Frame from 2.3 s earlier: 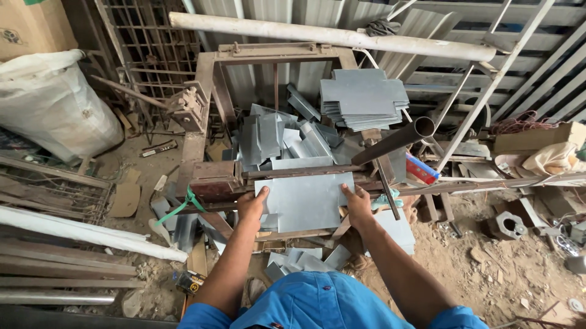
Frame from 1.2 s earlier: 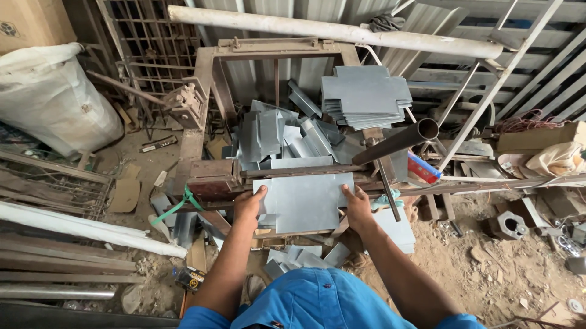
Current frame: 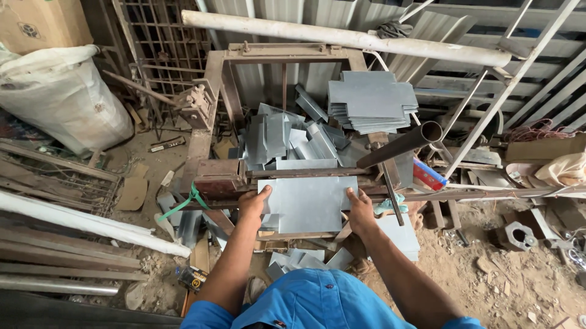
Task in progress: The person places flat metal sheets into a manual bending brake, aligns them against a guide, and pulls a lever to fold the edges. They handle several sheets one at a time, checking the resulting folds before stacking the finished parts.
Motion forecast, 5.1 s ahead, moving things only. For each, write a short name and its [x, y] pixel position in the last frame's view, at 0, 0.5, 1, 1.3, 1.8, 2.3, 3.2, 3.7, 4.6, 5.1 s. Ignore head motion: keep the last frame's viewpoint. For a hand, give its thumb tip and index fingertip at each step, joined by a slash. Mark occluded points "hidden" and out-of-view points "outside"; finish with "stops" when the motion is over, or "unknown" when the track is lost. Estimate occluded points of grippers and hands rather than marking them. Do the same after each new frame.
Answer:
notched galvanized metal sheet: [308, 200] [308, 200] [308, 199] [308, 200] [306, 199] [306, 198] [324, 212] [324, 212] [324, 212] [313, 198]
brown steel pipe lever of the bending brake: [398, 146] [398, 146] [398, 146] [398, 146] [398, 146] [398, 146] [400, 165] [392, 204] [384, 217] [380, 217]
left hand: [270, 188]/[268, 193] [271, 188]/[268, 194] [271, 187]/[270, 194] [271, 187]/[269, 194] [269, 186]/[266, 194] [268, 184]/[266, 193] [473, 139]/[446, 147] [443, 276]/[439, 266] [414, 312]/[422, 285] [319, 228]/[324, 207]
right hand: [350, 189]/[346, 186] [349, 190]/[345, 188] [348, 190]/[345, 187] [348, 190]/[345, 188] [360, 196]/[359, 190] [436, 134]/[427, 120] [444, 134]/[430, 148] [424, 262]/[418, 261] [389, 300]/[382, 286] [389, 273]/[383, 266]

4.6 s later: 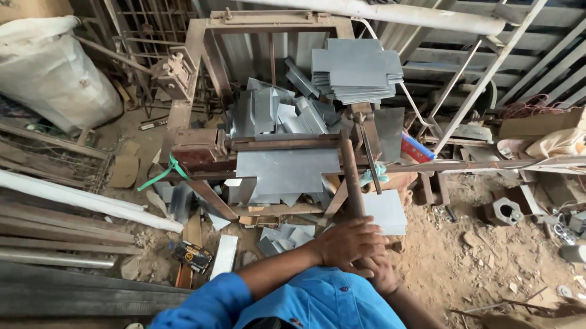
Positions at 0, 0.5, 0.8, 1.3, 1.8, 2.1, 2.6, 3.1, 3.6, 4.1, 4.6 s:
notched galvanized metal sheet: [287, 169] [267, 160] [261, 159] [268, 123] [273, 120] [264, 126] [264, 142] [249, 144] [251, 150] [251, 150] [265, 180]
brown steel pipe lever of the bending brake: [353, 187] [341, 183] [332, 193] [361, 126] [338, 63] stops
left hand: [372, 275]/[382, 249] [287, 197]/[291, 176] [281, 188]/[284, 179] [288, 148]/[286, 147] [290, 119]/[282, 101] [287, 119]/[277, 110] [255, 142]/[249, 133] [252, 188]/[270, 179] [256, 187]/[263, 188] [254, 185]/[260, 188] [237, 186]/[242, 186]
right hand: [357, 267]/[351, 254] [348, 237]/[342, 230] [363, 147]/[358, 146] [449, 170]/[430, 138] [362, 147]/[357, 136] [327, 168]/[338, 151] [305, 175]/[305, 164] [294, 182]/[276, 166] [281, 200]/[284, 199] [301, 185]/[297, 185] [323, 180]/[313, 179]

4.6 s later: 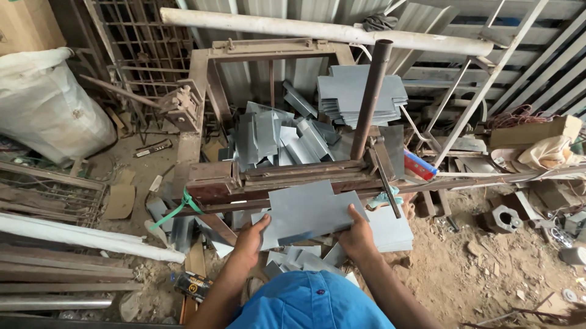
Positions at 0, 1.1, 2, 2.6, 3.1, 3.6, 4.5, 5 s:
notched galvanized metal sheet: [307, 211] [319, 198] [312, 192] [310, 192] stops
left hand: [267, 216]/[269, 215] [281, 207]/[288, 211] [273, 196]/[275, 199] [271, 192]/[273, 194] [269, 190]/[270, 190] [268, 193]/[270, 193] stops
right hand: [352, 204]/[340, 203] [365, 180]/[356, 177] [355, 188]/[342, 185] [352, 190]/[340, 191] [350, 184]/[344, 184] [349, 186]/[345, 185] [347, 185]/[343, 183] [357, 187]/[357, 184]

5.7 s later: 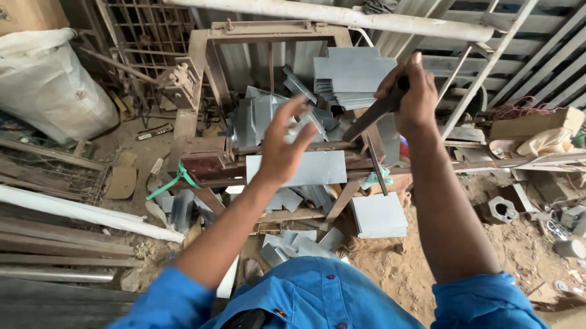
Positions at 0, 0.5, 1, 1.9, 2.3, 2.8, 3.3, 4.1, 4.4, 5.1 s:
notched galvanized metal sheet: [307, 167] [307, 167] [307, 167] [307, 167] [307, 167] [318, 158] [312, 136] [306, 143] [301, 149] [295, 140]
brown steel pipe lever of the bending brake: [375, 111] [388, 108] [368, 183] [367, 191] [363, 192] [377, 178] [374, 85] [366, 69] stops
left hand: [314, 130]/[304, 99] [430, 85]/[421, 86] [418, 253]/[412, 246] [395, 268]/[407, 257] [384, 262]/[398, 258] [316, 177]/[320, 149] [314, 146]/[307, 110] [305, 158]/[309, 125] [300, 176]/[305, 133] [240, 248]/[235, 232]
right hand: [419, 55]/[390, 83] [408, 77]/[397, 67] [378, 238]/[384, 221] [374, 254]/[373, 236] [371, 256]/[368, 236] [394, 214]/[400, 209] [418, 63]/[423, 45] [326, 169]/[330, 161] [329, 187]/[325, 176] [307, 191]/[294, 176]

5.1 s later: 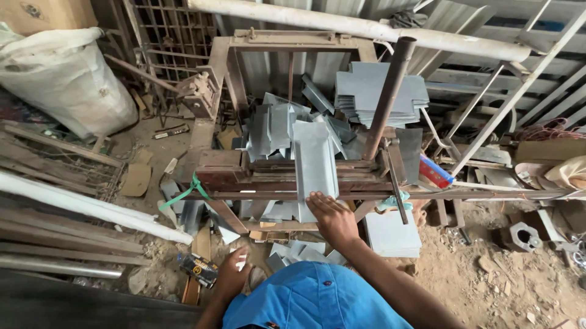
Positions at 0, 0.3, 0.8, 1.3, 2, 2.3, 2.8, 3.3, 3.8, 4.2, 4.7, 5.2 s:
notched galvanized metal sheet: [314, 167] [316, 166] [316, 168] [319, 167] [316, 170] [321, 161] [328, 187] [330, 164] [333, 162] [337, 163] [337, 158] [335, 148]
left hand: [250, 263]/[246, 247] [253, 287]/[253, 283] [266, 252]/[266, 251] outside outside [356, 278]/[376, 223] [312, 203]/[312, 176] [322, 172]/[315, 146] [328, 173]/[321, 148] [331, 172]/[324, 148] [329, 170]/[326, 136] [330, 160]/[326, 125]
right hand: [322, 214]/[309, 199] [324, 211]/[310, 196] [327, 215]/[312, 198] [328, 208]/[314, 188] [321, 210]/[310, 189] [328, 208]/[323, 191] [354, 213]/[353, 211] [357, 166]/[360, 163] [342, 177]/[388, 150] [346, 177]/[387, 148] [332, 177]/[395, 150] [330, 166]/[389, 136]

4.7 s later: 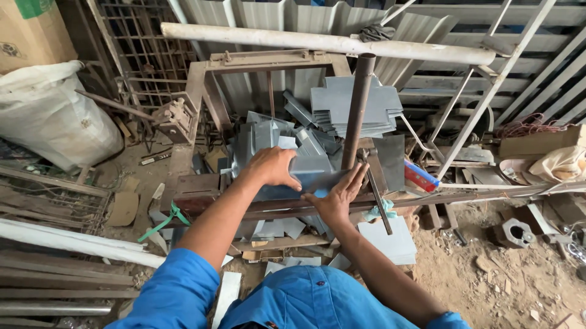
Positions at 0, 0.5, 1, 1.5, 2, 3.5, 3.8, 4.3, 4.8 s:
notched galvanized metal sheet: [307, 177] [305, 167] [304, 170] [297, 194] [296, 202] [308, 172] [310, 183] [295, 207] [294, 184]
brown steel pipe lever of the bending brake: [357, 110] [357, 110] [360, 116] [369, 221] [363, 241] [352, 115] stops
left hand: [297, 191]/[293, 157] [298, 180]/[293, 146] [298, 185]/[290, 152] [298, 208]/[296, 186] [305, 220]/[302, 210] [309, 178]/[308, 145] [308, 191]/[312, 154] [240, 224]/[222, 204] outside/[226, 316]
right hand: [304, 196]/[361, 165] [301, 185]/[355, 152] [366, 86]/[368, 78] [433, 230]/[389, 212] [375, 258]/[358, 235] [341, 181]/[356, 164] [329, 189]/[334, 180] [325, 248]/[311, 227] [297, 222]/[284, 204]

